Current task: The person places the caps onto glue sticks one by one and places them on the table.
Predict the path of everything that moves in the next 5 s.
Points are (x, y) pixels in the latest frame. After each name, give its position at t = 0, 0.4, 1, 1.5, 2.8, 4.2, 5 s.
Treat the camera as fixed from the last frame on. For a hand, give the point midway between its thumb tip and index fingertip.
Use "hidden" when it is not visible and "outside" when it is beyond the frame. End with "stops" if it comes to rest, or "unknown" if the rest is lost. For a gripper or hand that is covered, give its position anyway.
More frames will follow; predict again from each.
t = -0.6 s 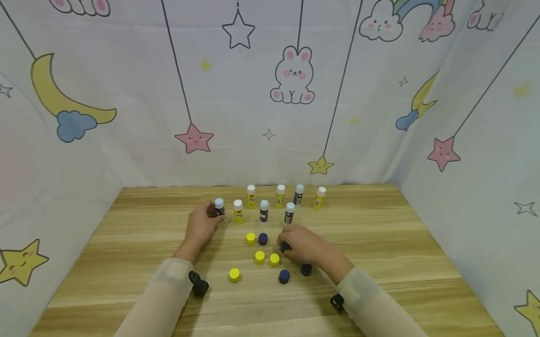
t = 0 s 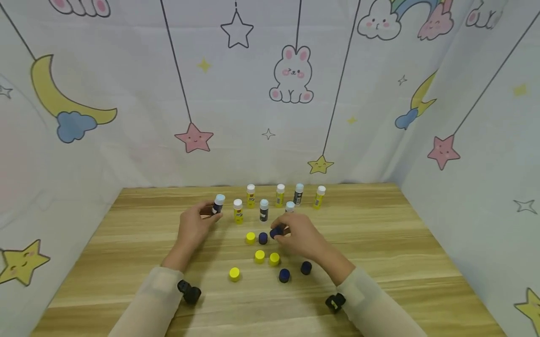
dark blue glue stick: (218, 205) (225, 210) (243, 215) (246, 215) (250, 216) (254, 216) (257, 217)
dark blue cap: (276, 232) (270, 219) (267, 214) (268, 213) (264, 215) (266, 216) (269, 217)
left hand: (216, 208) (224, 211) (235, 214) (238, 214) (243, 216) (247, 216) (250, 217)
right hand: (268, 232) (264, 218) (263, 211) (263, 210) (259, 214) (261, 212) (264, 215)

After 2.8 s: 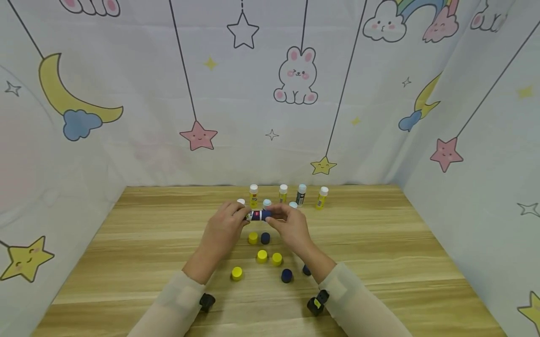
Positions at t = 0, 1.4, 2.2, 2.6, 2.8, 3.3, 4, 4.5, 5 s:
dark blue glue stick: (253, 215) (257, 215) (260, 216) (260, 215) (261, 215) (269, 215) (341, 210) (373, 209) (391, 212)
dark blue cap: (267, 214) (269, 215) (272, 216) (272, 215) (272, 215) (287, 214) (355, 201) (382, 199) (398, 201)
right hand: (262, 213) (264, 212) (267, 214) (266, 214) (267, 214) (282, 211) (347, 200) (373, 197) (390, 198)

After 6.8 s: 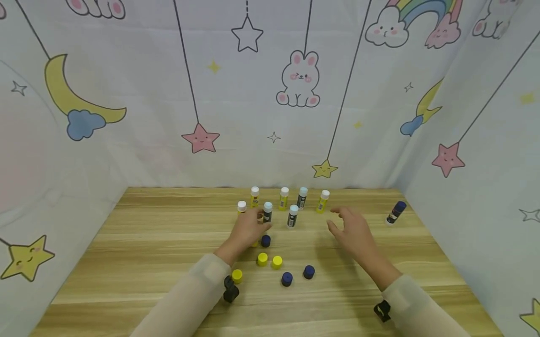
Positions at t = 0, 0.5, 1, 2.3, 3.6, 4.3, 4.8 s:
dark blue glue stick: (267, 213) (267, 212) (268, 211) (261, 213) (253, 227) (254, 229) (257, 228)
dark blue cap: (287, 279) (287, 279) (287, 279) (287, 279) (285, 275) (286, 232) (290, 228)
left hand: (264, 216) (265, 214) (267, 213) (261, 215) (246, 228) stops
right hand: (323, 215) (306, 225) (298, 231) (277, 264) (276, 275) (281, 231) (286, 226)

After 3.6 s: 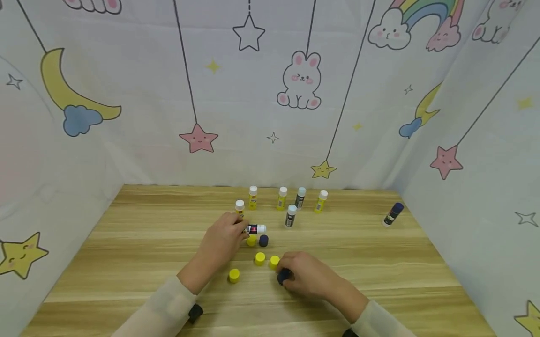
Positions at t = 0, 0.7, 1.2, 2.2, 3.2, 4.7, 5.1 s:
dark blue cap: (284, 276) (285, 233) (289, 229) (282, 230) (277, 230) stops
left hand: (245, 229) (246, 229) (247, 230) (252, 232) (256, 230) stops
right hand: (275, 276) (280, 232) (285, 226) (278, 227) (273, 228) stops

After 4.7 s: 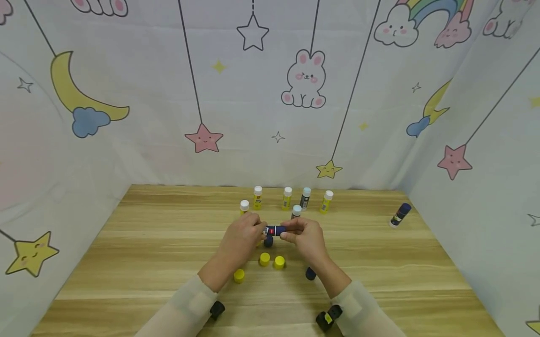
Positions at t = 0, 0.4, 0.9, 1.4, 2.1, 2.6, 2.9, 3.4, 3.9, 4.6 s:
dark blue glue stick: (268, 231) (269, 232) (267, 232) (268, 231) (280, 230) (323, 225) (353, 217) (379, 219) (389, 220) (389, 220)
dark blue cap: (280, 230) (281, 231) (279, 232) (280, 231) (298, 230) (341, 221) (368, 211) (391, 210) (397, 210) (396, 210)
left hand: (262, 231) (263, 232) (261, 233) (262, 231) (260, 229) (260, 225) (262, 222) (272, 222) (272, 220) (279, 220)
right hand: (277, 228) (277, 229) (275, 229) (276, 227) (293, 227) (334, 216) (359, 206) (378, 206) (386, 207) (387, 206)

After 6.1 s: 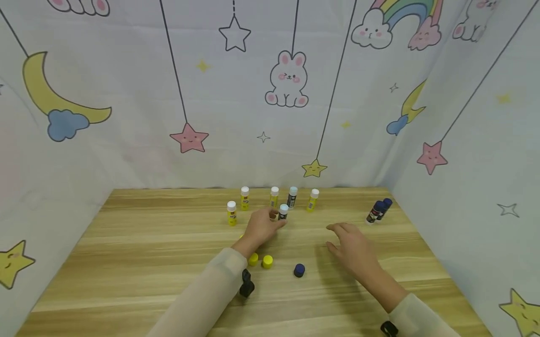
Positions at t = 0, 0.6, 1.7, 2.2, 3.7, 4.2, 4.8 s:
dark blue glue stick: (283, 214) (283, 214) (281, 212) (279, 213) (245, 229) stops
dark blue cap: (299, 271) (299, 271) (299, 270) (299, 270) (289, 228) (287, 222) (285, 222)
left hand: (278, 216) (281, 215) (279, 212) (277, 212) (244, 230) (239, 228) (239, 227)
right hand: (322, 235) (298, 251) (290, 263) (290, 268) (284, 227) (282, 221) (281, 221)

